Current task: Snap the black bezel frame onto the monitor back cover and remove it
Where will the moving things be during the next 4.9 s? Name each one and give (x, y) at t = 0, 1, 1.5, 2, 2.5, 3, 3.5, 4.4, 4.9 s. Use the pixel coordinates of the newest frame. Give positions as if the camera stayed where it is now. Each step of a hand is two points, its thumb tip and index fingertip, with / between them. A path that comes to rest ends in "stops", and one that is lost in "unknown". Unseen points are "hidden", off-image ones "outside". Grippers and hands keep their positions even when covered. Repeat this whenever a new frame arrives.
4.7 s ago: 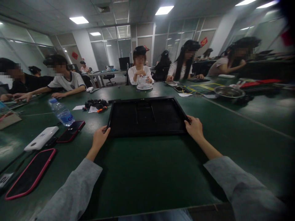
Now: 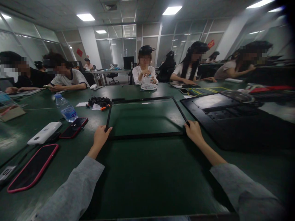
black bezel frame: (145, 117) (147, 122) (146, 115) (144, 91) (147, 95) (154, 115) (147, 117) stops
black monitor back cover: (233, 122) (233, 122) (204, 121) (176, 121) (151, 121) (148, 118) (148, 118) (146, 121) (146, 120)
left hand: (111, 127)/(109, 127) (124, 139)/(122, 132) (120, 131)/(118, 130) (114, 124)/(113, 124) (114, 124)/(112, 123) (122, 133)/(118, 129) (121, 136)/(117, 134) (108, 126)/(106, 126) (108, 126)/(106, 126)
right hand: (185, 124)/(185, 122) (227, 125)/(243, 117) unknown

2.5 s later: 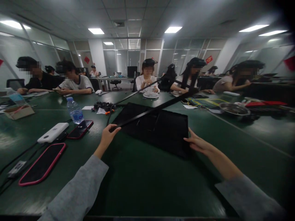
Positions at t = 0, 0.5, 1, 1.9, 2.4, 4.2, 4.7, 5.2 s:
black bezel frame: (151, 103) (156, 122) (150, 124) (148, 125) (149, 126) (240, 136) hidden hidden
black monitor back cover: (154, 127) (152, 124) (152, 124) (149, 127) (149, 126) (240, 138) (238, 136) (235, 134)
left hand: (120, 128)/(117, 127) (126, 137)/(123, 133) (125, 140)/(121, 138) (113, 129)/(111, 129) (113, 130)/(111, 130) (109, 128)/(110, 129) stops
right hand: (183, 138)/(184, 127) (191, 128)/(189, 126) (186, 130)/(185, 125) (183, 130)/(184, 125) (183, 131)/(185, 126) (255, 160)/outside unknown

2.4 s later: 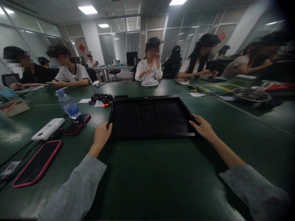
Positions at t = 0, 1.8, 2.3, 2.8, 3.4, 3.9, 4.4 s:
black bezel frame: (151, 117) (263, 126) hidden hidden (150, 112) (151, 123) (151, 124)
black monitor back cover: (151, 118) (266, 129) (263, 127) (261, 125) stops
left hand: (111, 124)/(109, 123) (106, 121)/(108, 122) (107, 122)/(109, 124) (107, 122)/(109, 122) (108, 120)/(106, 117) (112, 125)/(111, 123) (113, 127)/(110, 124)
right hand: (190, 121)/(192, 115) (280, 154)/outside unknown

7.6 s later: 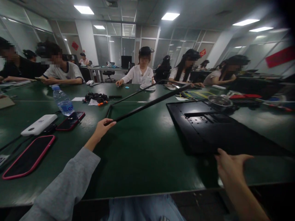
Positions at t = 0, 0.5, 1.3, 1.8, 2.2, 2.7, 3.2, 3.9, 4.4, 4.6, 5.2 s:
black bezel frame: (148, 101) (145, 101) (146, 113) (144, 116) (143, 117) (142, 117) (143, 117) (145, 117) (144, 117) (145, 118) (142, 117)
black monitor back cover: (217, 128) (148, 119) (145, 116) (144, 117) (143, 118) (143, 118) (144, 118) stops
left hand: (116, 122)/(113, 121) (114, 120)/(110, 119) (118, 133)/(115, 130) (112, 123)/(109, 117) (107, 122)/(106, 119) (107, 123)/(105, 122) (108, 123)/(106, 124) (121, 114)/(120, 107) (122, 115)/(120, 109) (122, 116)/(120, 109) (119, 115)/(115, 109)
right hand: (211, 148)/(249, 150) (177, 127)/(175, 118) (181, 120)/(181, 114) (179, 126)/(179, 119) (178, 123)/(178, 118) (178, 123)/(178, 118) (179, 122)/(178, 117) (161, 113)/(163, 106) (159, 116)/(161, 111) (159, 116)/(161, 111) (162, 115)/(164, 110)

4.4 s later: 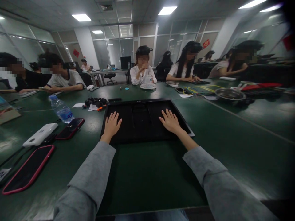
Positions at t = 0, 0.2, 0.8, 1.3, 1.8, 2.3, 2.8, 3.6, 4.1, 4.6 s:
left hand: (120, 120)/(118, 113) (121, 120)/(119, 113) (118, 119)/(114, 113) (115, 117)/(113, 113) (113, 118)/(111, 112) (113, 118)/(108, 112) (111, 118)/(101, 112) (115, 118)/(115, 111) (109, 118)/(103, 112) (104, 120)/(104, 120)
right hand: (160, 118)/(162, 111) (160, 118)/(163, 111) (164, 116)/(165, 111) (164, 117)/(166, 111) (164, 116)/(168, 109) (166, 115)/(170, 108) (166, 115)/(173, 108) (165, 115)/(170, 107) (168, 113)/(165, 106) (177, 116)/(176, 114)

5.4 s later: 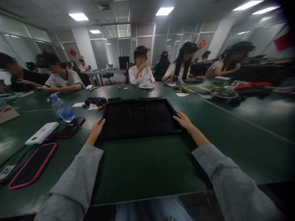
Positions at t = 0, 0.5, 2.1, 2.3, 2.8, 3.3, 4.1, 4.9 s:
black bezel frame: (140, 118) (143, 122) hidden (188, 103) (144, 105) (139, 109) (140, 119) (141, 119)
black monitor back cover: (140, 119) (143, 123) (227, 114) stops
left hand: (106, 119)/(106, 117) (106, 121)/(106, 119) (106, 120)/(107, 120) (105, 119)/(106, 119) (102, 116)/(100, 115) (105, 120)/(105, 121) (106, 125)/(105, 123) (107, 125)/(105, 121)
right hand: (173, 116)/(173, 110) (178, 120)/(180, 113) unknown

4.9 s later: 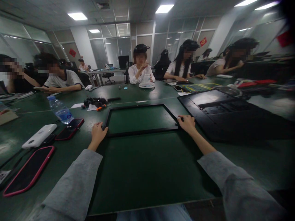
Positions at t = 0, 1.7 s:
left hand: (106, 127)/(103, 123) (118, 135)/(115, 133)
right hand: (178, 119)/(178, 117) (227, 127)/(263, 121)

